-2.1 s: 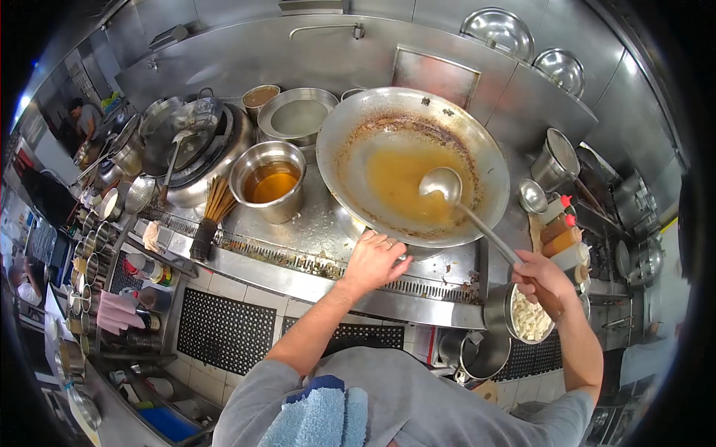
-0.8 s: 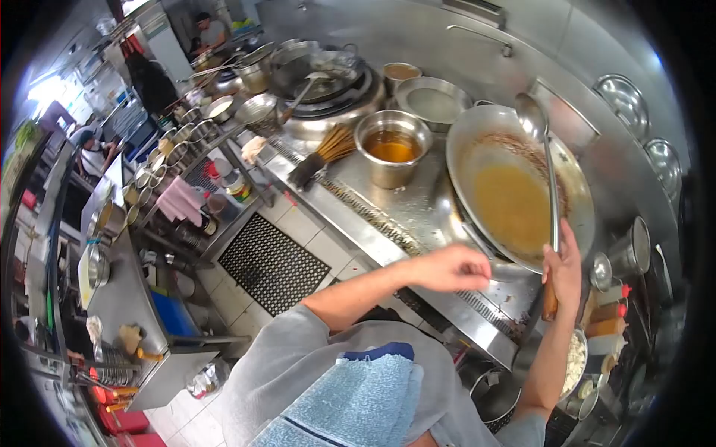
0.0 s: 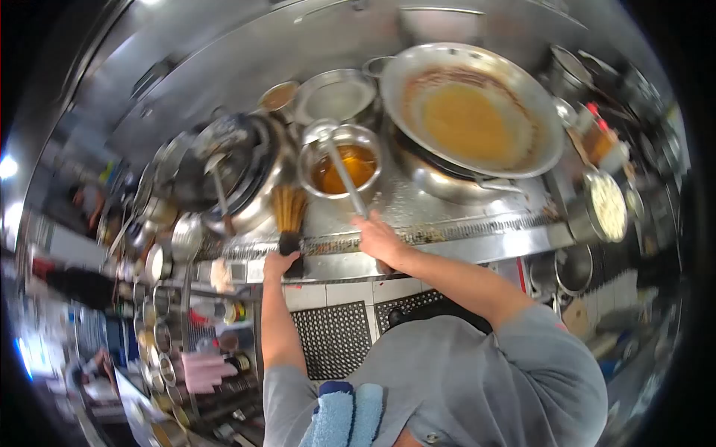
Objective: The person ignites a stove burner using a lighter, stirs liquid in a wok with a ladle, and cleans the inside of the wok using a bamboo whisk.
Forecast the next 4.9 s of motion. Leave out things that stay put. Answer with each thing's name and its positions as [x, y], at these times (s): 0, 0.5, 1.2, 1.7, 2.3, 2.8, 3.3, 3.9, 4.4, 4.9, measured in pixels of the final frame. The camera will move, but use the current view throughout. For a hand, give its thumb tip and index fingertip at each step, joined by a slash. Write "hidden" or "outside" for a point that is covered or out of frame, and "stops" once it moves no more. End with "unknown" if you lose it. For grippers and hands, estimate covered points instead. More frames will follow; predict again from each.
bamboo wok whisk: [290, 227] [288, 242] [508, 103] [486, 140] [448, 108] [468, 145] [445, 103] [446, 102] [452, 139] [443, 104]
left hand: [299, 254]/[278, 257] [327, 281]/[313, 271] [553, 194]/[549, 140] [523, 186]/[511, 193] [516, 185]/[508, 192] [529, 187]/[521, 194] [525, 188]/[517, 197] [503, 183]/[496, 191] [495, 180]/[488, 188] [496, 181]/[489, 188]
right hand: [363, 239]/[358, 224] [357, 273]/[342, 249] [534, 133]/[520, 114] [526, 149]/[500, 129] [476, 123]/[458, 105] [504, 156]/[477, 131] [473, 119]/[455, 96] [475, 123]/[457, 97] [492, 152]/[464, 122] [481, 128]/[453, 111]

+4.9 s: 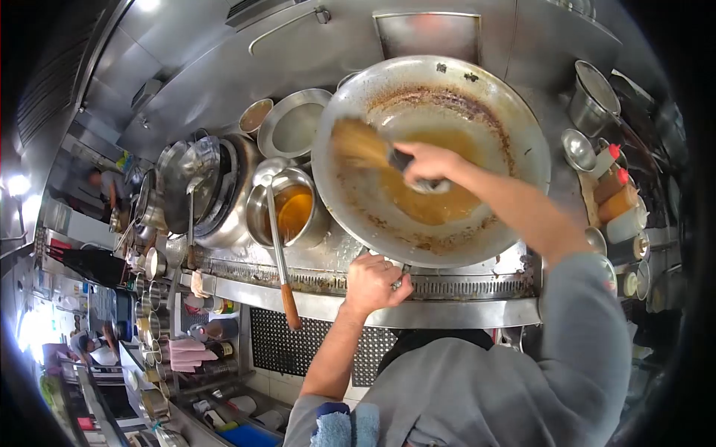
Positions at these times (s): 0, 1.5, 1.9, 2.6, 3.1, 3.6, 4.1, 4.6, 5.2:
large steel wok: [431, 162] [428, 160] [417, 160] [402, 167] [396, 169] [401, 167] [417, 159] [428, 161] [420, 162]
bamboo wok whisk: [384, 154] [455, 207] [389, 162] [372, 156] [387, 183] [360, 134] [383, 189] [398, 160] [452, 195]
right hand: [415, 196]/[394, 165] [501, 228]/[466, 194] [413, 197]/[401, 153] [396, 186]/[386, 143] [422, 199]/[392, 160] [389, 172]/[377, 138] [418, 220]/[395, 177] [433, 185]/[415, 141] [499, 214]/[466, 184]

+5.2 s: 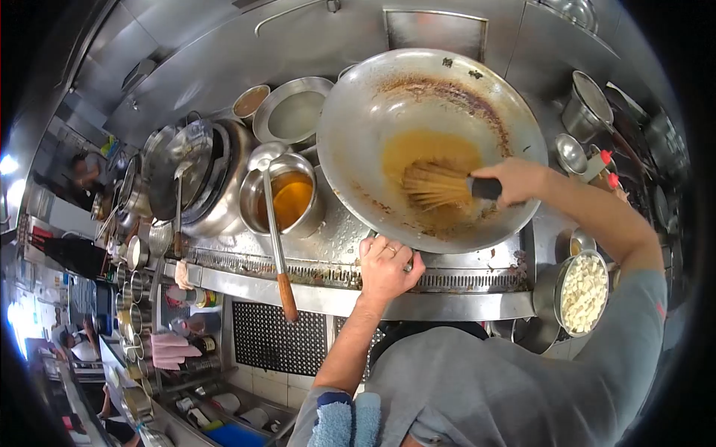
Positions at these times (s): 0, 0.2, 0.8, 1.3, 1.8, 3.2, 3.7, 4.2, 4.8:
bamboo wok whisk: [459, 186] [410, 132] [389, 160] [381, 108] [380, 174] [367, 137] [379, 139] [389, 106] [430, 117]
left hand: [412, 256]/[405, 263] [414, 255]/[407, 262] [375, 238]/[368, 245] [379, 239]/[373, 245] stops
right hand: [505, 206]/[473, 176] [433, 162]/[422, 128] [417, 182]/[400, 143] [403, 144]/[394, 112] [421, 197]/[395, 155] [391, 168]/[373, 132] [406, 163]/[382, 125] [407, 140]/[400, 107] [456, 149]/[445, 112]

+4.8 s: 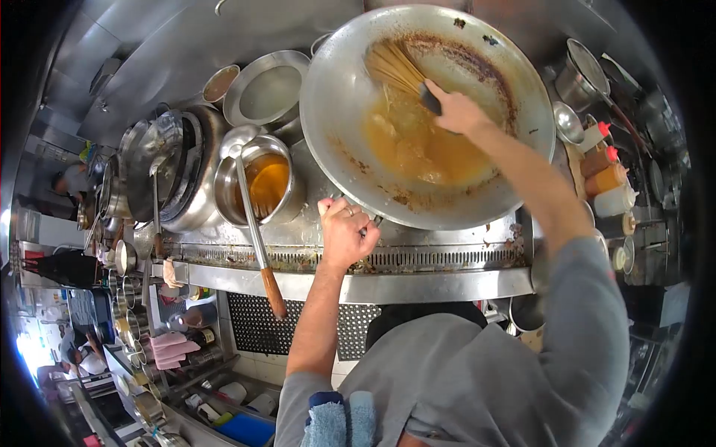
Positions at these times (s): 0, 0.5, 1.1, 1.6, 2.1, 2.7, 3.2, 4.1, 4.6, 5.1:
bamboo wok whisk: [414, 85] [412, 166] [409, 158] [379, 128] [383, 144] [419, 170] [390, 138] [375, 96] [387, 144] [426, 83]
left hand: [369, 225]/[363, 231] [361, 218]/[353, 225] [320, 178]/[314, 171] [316, 171]/[317, 169] [312, 176]/[301, 170] [318, 175]/[303, 163] [317, 175]/[306, 163] [317, 177]/[303, 166] [321, 175]/[306, 164] [326, 179]/[311, 165]
right hand: [445, 119]/[431, 79] [464, 193]/[419, 154] [461, 185]/[420, 143] [417, 159]/[389, 119] [427, 174]/[399, 133] [466, 188]/[421, 150] [428, 170]/[395, 129] [394, 128]/[386, 88] [420, 178]/[398, 130] [456, 113]/[440, 75]

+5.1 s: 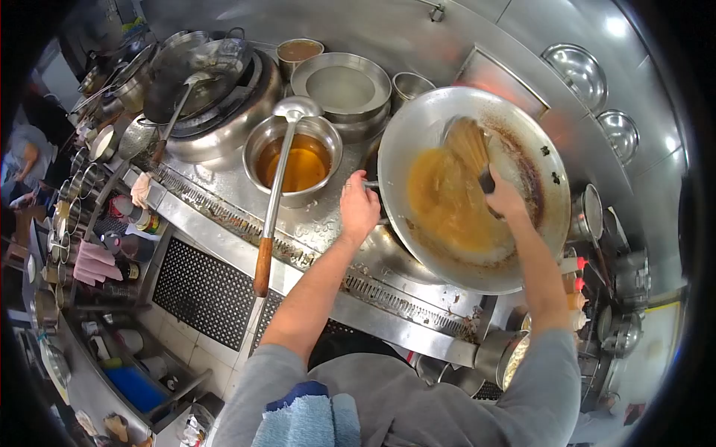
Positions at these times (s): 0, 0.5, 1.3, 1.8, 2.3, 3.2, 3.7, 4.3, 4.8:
large steel wok: [473, 190] [474, 188] [477, 188] [462, 206] [456, 193] [437, 194] [440, 195] [452, 192] [470, 196]
bamboo wok whisk: [479, 164] [437, 215] [449, 166] [465, 245] [494, 194] [503, 243] [470, 221] [464, 198] [478, 175]
left hand: [367, 192]/[361, 173] [368, 196]/[363, 184] [397, 255]/[382, 244] [440, 331]/[427, 316] [449, 297]/[424, 291] [440, 301]/[418, 292] [408, 265]/[391, 256] [392, 252]/[383, 250] [396, 255]/[386, 254]
right hand: [488, 199]/[492, 164] [461, 254]/[452, 207] [445, 198]/[457, 169] [497, 293]/[486, 245] [507, 222]/[501, 197] [528, 271]/[520, 237] [493, 256]/[485, 220] [480, 232]/[476, 201] [483, 205]/[484, 182]

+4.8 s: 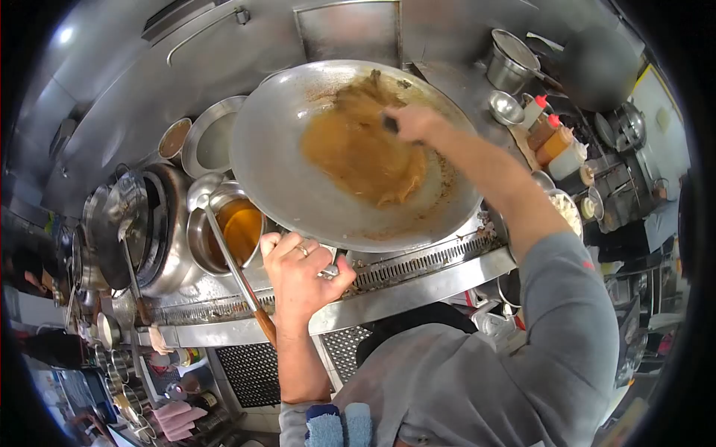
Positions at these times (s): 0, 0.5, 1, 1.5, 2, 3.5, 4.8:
large steel wok: [358, 155] [369, 155] [367, 154] [367, 150] [374, 150] [372, 147] [326, 162]
bamboo wok whisk: [378, 113] [438, 126] [425, 151] [350, 123] [329, 127] [342, 104] [436, 162]
left hand: [337, 260]/[325, 268] [338, 259]/[327, 267] [341, 259]/[329, 269] [349, 261]/[341, 272] [360, 262]/[353, 275] stops
right hand: [404, 133]/[389, 114] [477, 141]/[448, 118] [464, 169]/[431, 143] [380, 149]/[363, 113] [342, 159]/[340, 127] [351, 137]/[352, 107] [490, 168]/[451, 148]

